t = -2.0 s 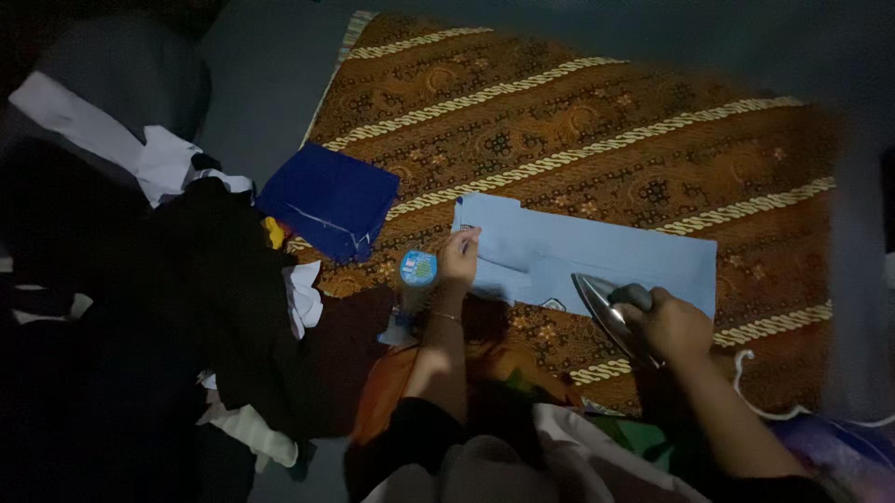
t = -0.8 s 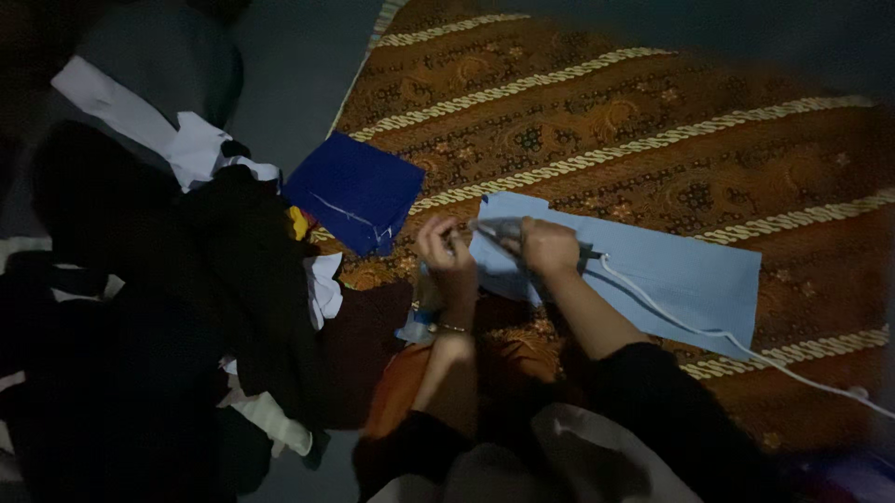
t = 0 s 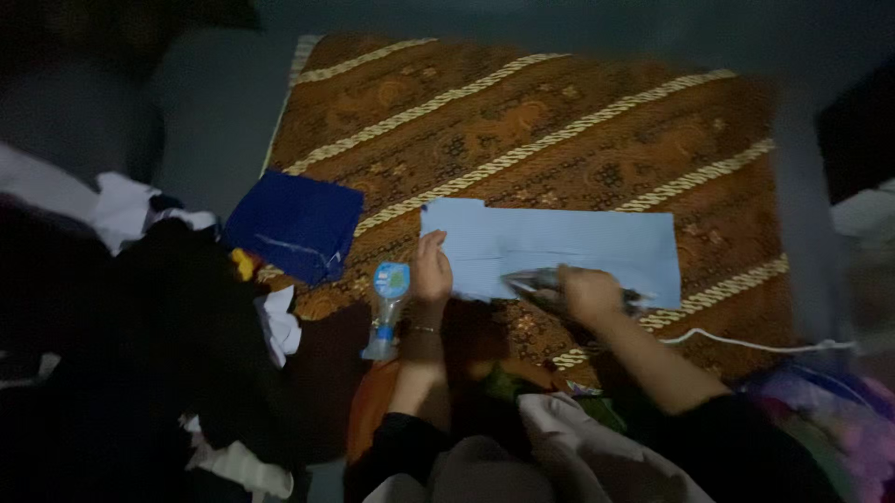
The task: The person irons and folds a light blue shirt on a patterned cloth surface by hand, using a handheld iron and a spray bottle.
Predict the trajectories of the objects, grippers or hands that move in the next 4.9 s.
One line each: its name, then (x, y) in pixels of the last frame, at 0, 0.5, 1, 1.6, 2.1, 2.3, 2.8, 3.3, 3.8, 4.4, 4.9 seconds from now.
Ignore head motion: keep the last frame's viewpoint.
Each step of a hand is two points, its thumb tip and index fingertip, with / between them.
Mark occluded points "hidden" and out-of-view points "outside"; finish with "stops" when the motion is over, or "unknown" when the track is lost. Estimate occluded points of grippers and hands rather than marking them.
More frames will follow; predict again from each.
light blue shirt: (550, 253) (554, 257) (546, 252) (614, 297) (572, 282) (571, 284) (573, 283) (574, 285) (577, 283) (575, 287) (585, 273)
corded clothes iron: (562, 293) (759, 280) (783, 283) (783, 283) (783, 283) (783, 283) (783, 283) (783, 283) (783, 283) (762, 275) (755, 271)
left hand: (439, 250)/(440, 230) (490, 275)/(463, 234) (578, 281)/(563, 243) (641, 341)/(644, 314) (544, 255)/(532, 247) (542, 254)/(529, 239) (540, 249)/(521, 239) (536, 256)/(530, 229) (524, 261)/(516, 251) (525, 286)/(514, 275) (545, 270)/(540, 257)
right hand: (558, 281)/(564, 269) (733, 255)/(768, 255) (656, 248)/(669, 248) (746, 304)/(759, 297) (623, 318)/(635, 293) (604, 338)/(622, 294) (618, 342)/(623, 314) (616, 357)/(621, 326) (631, 302)/(635, 293) (761, 275)/(787, 263) (759, 275)/(781, 257)

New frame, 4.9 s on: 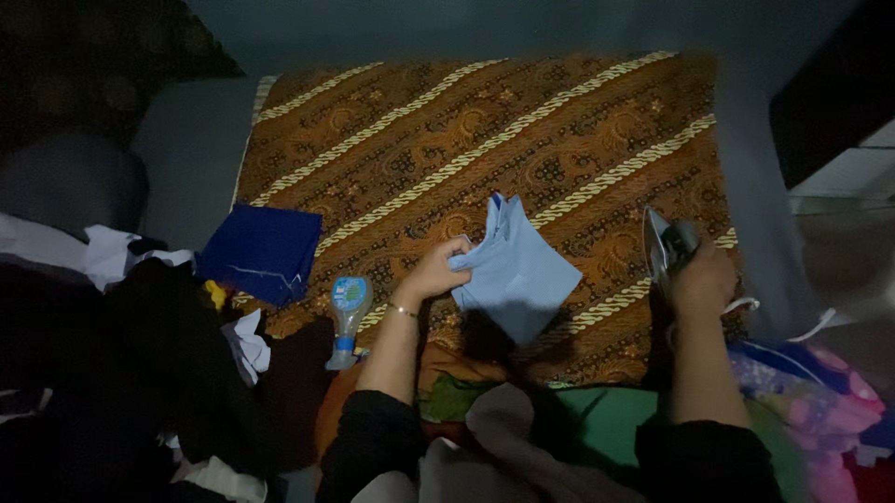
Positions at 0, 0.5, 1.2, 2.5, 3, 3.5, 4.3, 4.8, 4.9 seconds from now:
light blue shirt: (515, 272) (522, 288) (536, 291) (528, 277) (534, 277) (525, 286) stops
corded clothes iron: (677, 254) (679, 259) (679, 259) (679, 259) (668, 246) (535, 240) (533, 237) (543, 244) (537, 239)
left hand: (470, 274)/(465, 262) (486, 305)/(484, 290) (501, 242)/(491, 223) (547, 288)/(534, 251) (549, 335)/(536, 301) (557, 380)/(547, 331) (548, 388)/(548, 336) stops
right hand: (688, 258)/(706, 239) (540, 269)/(525, 229) (571, 250)/(570, 247) (553, 236)/(557, 224) (669, 233)/(697, 239) (518, 242)/(541, 220) (521, 245)/(546, 229) (528, 247)/(554, 230) (526, 238)/(553, 225)

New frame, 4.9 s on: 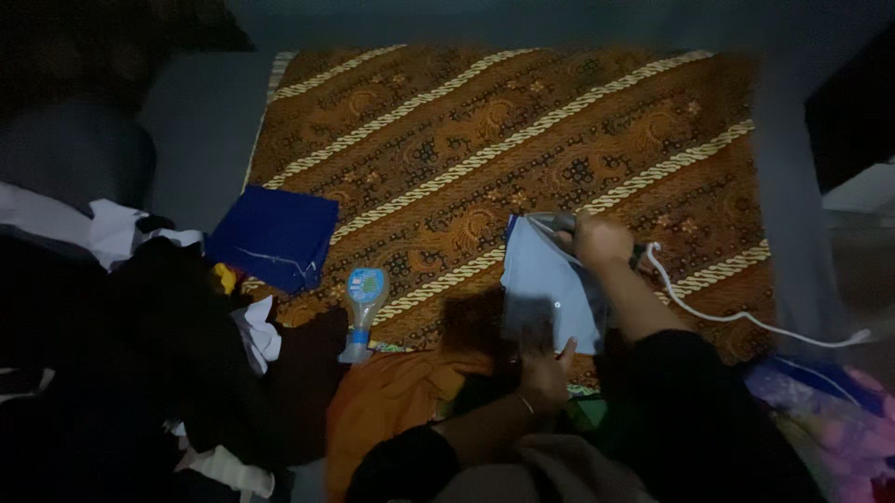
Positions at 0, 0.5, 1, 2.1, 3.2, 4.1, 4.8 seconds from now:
corded clothes iron: (576, 240) (604, 266) (593, 272) (555, 329) (547, 330) (615, 266) (694, 293)
left hand: (565, 387)/(572, 336) (544, 335)/(528, 308) (511, 318)/(508, 311) (502, 315)/(483, 305) (481, 294)/(472, 288) (547, 358)/(543, 344) (563, 327)/(545, 292)
right hand: (558, 238)/(586, 226) (604, 231)/(632, 242) (590, 246)/(607, 254) (533, 323)/(554, 308) (521, 325)/(540, 316) (593, 253)/(621, 249) (584, 288)/(596, 277)

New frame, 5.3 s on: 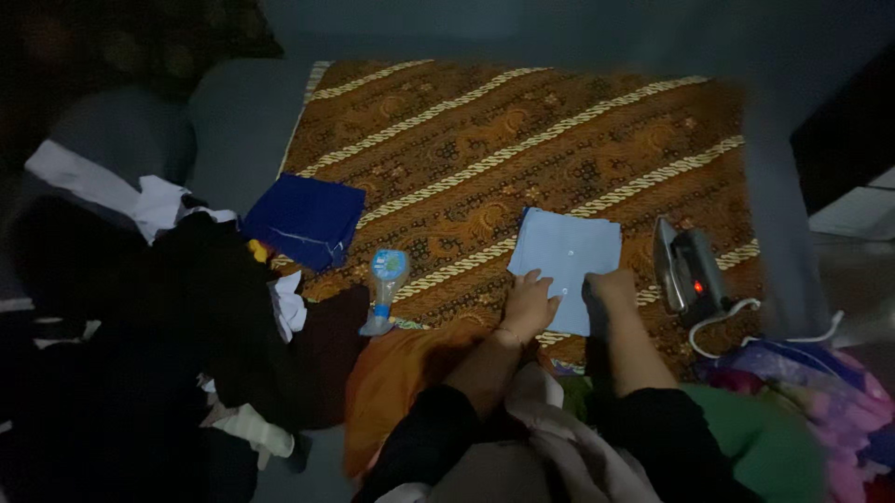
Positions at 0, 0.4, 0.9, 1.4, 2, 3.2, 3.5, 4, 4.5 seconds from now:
light blue shirt: (565, 268) (531, 245) (517, 252) (548, 264) (545, 258) (540, 255) (540, 255) (540, 255) (549, 258)
corded clothes iron: (689, 270) (689, 270) (689, 270) (689, 270) (678, 267) (545, 317) (512, 288) (561, 322) (628, 308)
left hand: (559, 300)/(549, 283) (532, 253)/(536, 247) (494, 229)/(524, 222) (489, 242)/(504, 250) (529, 300)/(509, 271) (453, 251)/(439, 240) (451, 250)/(439, 239) (457, 248)/(450, 238) (526, 302)/(516, 252)
right hand: (587, 279)/(607, 286) (530, 270)/(536, 255) (565, 278)/(572, 260) (587, 304)/(607, 286) (677, 265)/(708, 250) (533, 310)/(550, 309) (513, 272)/(519, 270) (555, 313)/(583, 311) (611, 300)/(638, 303)

